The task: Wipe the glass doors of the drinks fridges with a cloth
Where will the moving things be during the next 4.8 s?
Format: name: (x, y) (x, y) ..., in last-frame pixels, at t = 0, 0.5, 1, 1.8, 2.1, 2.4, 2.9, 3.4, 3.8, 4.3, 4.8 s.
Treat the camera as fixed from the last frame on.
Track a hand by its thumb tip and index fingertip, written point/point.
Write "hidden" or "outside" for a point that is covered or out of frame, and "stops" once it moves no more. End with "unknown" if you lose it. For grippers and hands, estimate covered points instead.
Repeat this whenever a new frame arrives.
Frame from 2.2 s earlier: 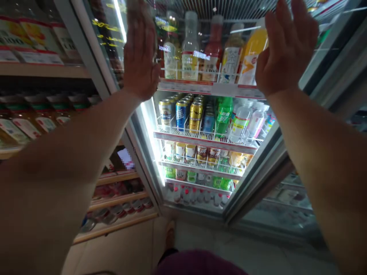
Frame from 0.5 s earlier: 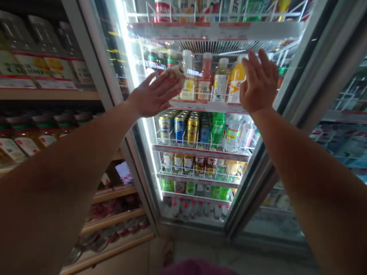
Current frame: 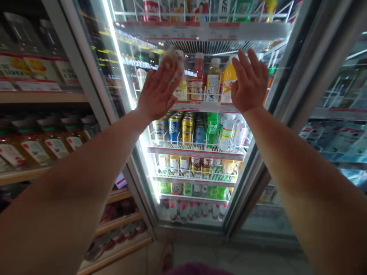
beige cleaning cloth: (173, 63) (190, 49) (203, 62) (158, 70) (160, 95) (158, 108) (137, 115) (162, 122) (178, 129) (193, 117) (217, 142)
left hand: (181, 102)/(183, 80) (199, 97)/(202, 73) (207, 101)/(210, 79) (175, 106)/(174, 83) (167, 121)/(168, 106) (164, 125)/(161, 111) (150, 129)/(145, 115) (164, 136)/(170, 128) (174, 139)/(183, 133) (192, 134)/(201, 124) (206, 163)/(208, 153)
right hand: (234, 81)/(230, 59) (236, 81)/(229, 59) (237, 80)/(229, 58) (236, 79)/(229, 59) (234, 79)/(230, 59) (234, 78)/(230, 59) (233, 79)/(230, 59) (234, 81)/(231, 59) (233, 81)/(232, 59) (233, 95)/(232, 70) (209, 156)/(209, 141)

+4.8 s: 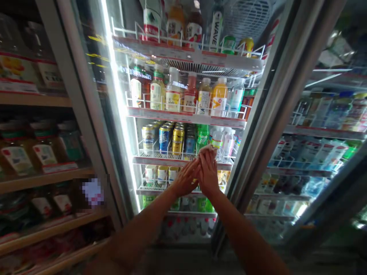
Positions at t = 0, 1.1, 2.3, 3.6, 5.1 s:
beige cleaning cloth: (208, 154) (212, 159) (187, 153) (162, 179) (164, 135)
left hand: (197, 175)/(199, 164) (161, 156)/(161, 143) (161, 157)/(161, 144) (149, 174)/(149, 164) (147, 173)/(146, 165)
right hand: (200, 167)/(200, 152) (206, 171)/(204, 158) (186, 168)/(179, 158) (168, 187)/(158, 181) (166, 150)/(157, 140)

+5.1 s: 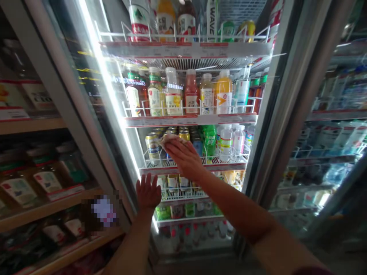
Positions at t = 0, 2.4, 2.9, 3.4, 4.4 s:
beige cleaning cloth: (171, 142) (241, 133) (245, 103) (244, 83) (197, 89)
right hand: (176, 158)/(165, 150) (231, 150)/(229, 137) (234, 124)/(233, 106) (231, 107)/(233, 84) (197, 112)/(185, 96)

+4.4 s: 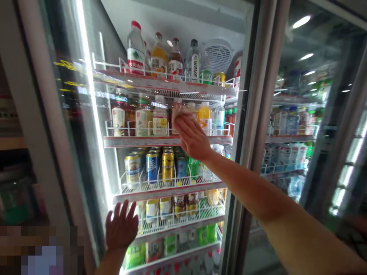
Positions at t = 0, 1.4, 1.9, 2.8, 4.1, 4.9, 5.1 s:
beige cleaning cloth: (183, 118) (216, 88) (215, 90) (195, 61) (117, 108) (164, 85) (160, 43)
left hand: (136, 214)/(135, 204) (126, 168)/(117, 153) (123, 168)/(118, 152) (118, 171)/(117, 155) (130, 129)/(117, 107) (169, 104)/(173, 85) (173, 75)/(169, 51)
right hand: (183, 136)/(173, 122) (211, 110)/(205, 94) (210, 110)/(205, 96) (190, 87)/(185, 67) (131, 120)/(120, 106) (226, 97)/(221, 79) (225, 98)/(220, 81)

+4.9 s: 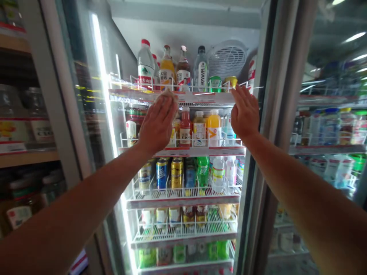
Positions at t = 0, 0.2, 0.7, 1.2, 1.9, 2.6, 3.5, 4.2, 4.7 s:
beige cleaning cloth: (167, 99) (161, 59) (152, 50) (164, 62) (179, 64) (191, 73) (202, 69) (196, 56) (165, 52)
left hand: (173, 119)/(176, 98) (175, 89)/(172, 64) (169, 82)/(164, 52) (173, 96)/(171, 69) (180, 95)/(187, 71) (190, 97)/(195, 79) (201, 95)/(210, 74) (201, 82)/(204, 60) (178, 79)/(172, 54)
right hand: (236, 106)/(229, 86) (235, 107)/(229, 88) (234, 107)/(229, 88) (231, 81)/(237, 62) (230, 83)/(237, 63) (229, 81)/(235, 64) (230, 84)/(235, 65) stops

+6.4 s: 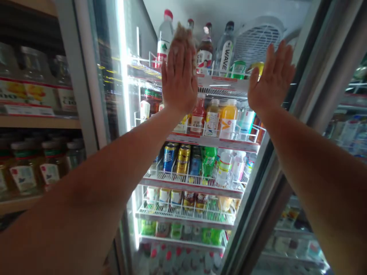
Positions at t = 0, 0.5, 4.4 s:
beige cleaning cloth: (183, 40) (204, 49) (202, 99)
left hand: (194, 75)/(191, 46) (204, 85)/(210, 57) (191, 124)/(201, 99)

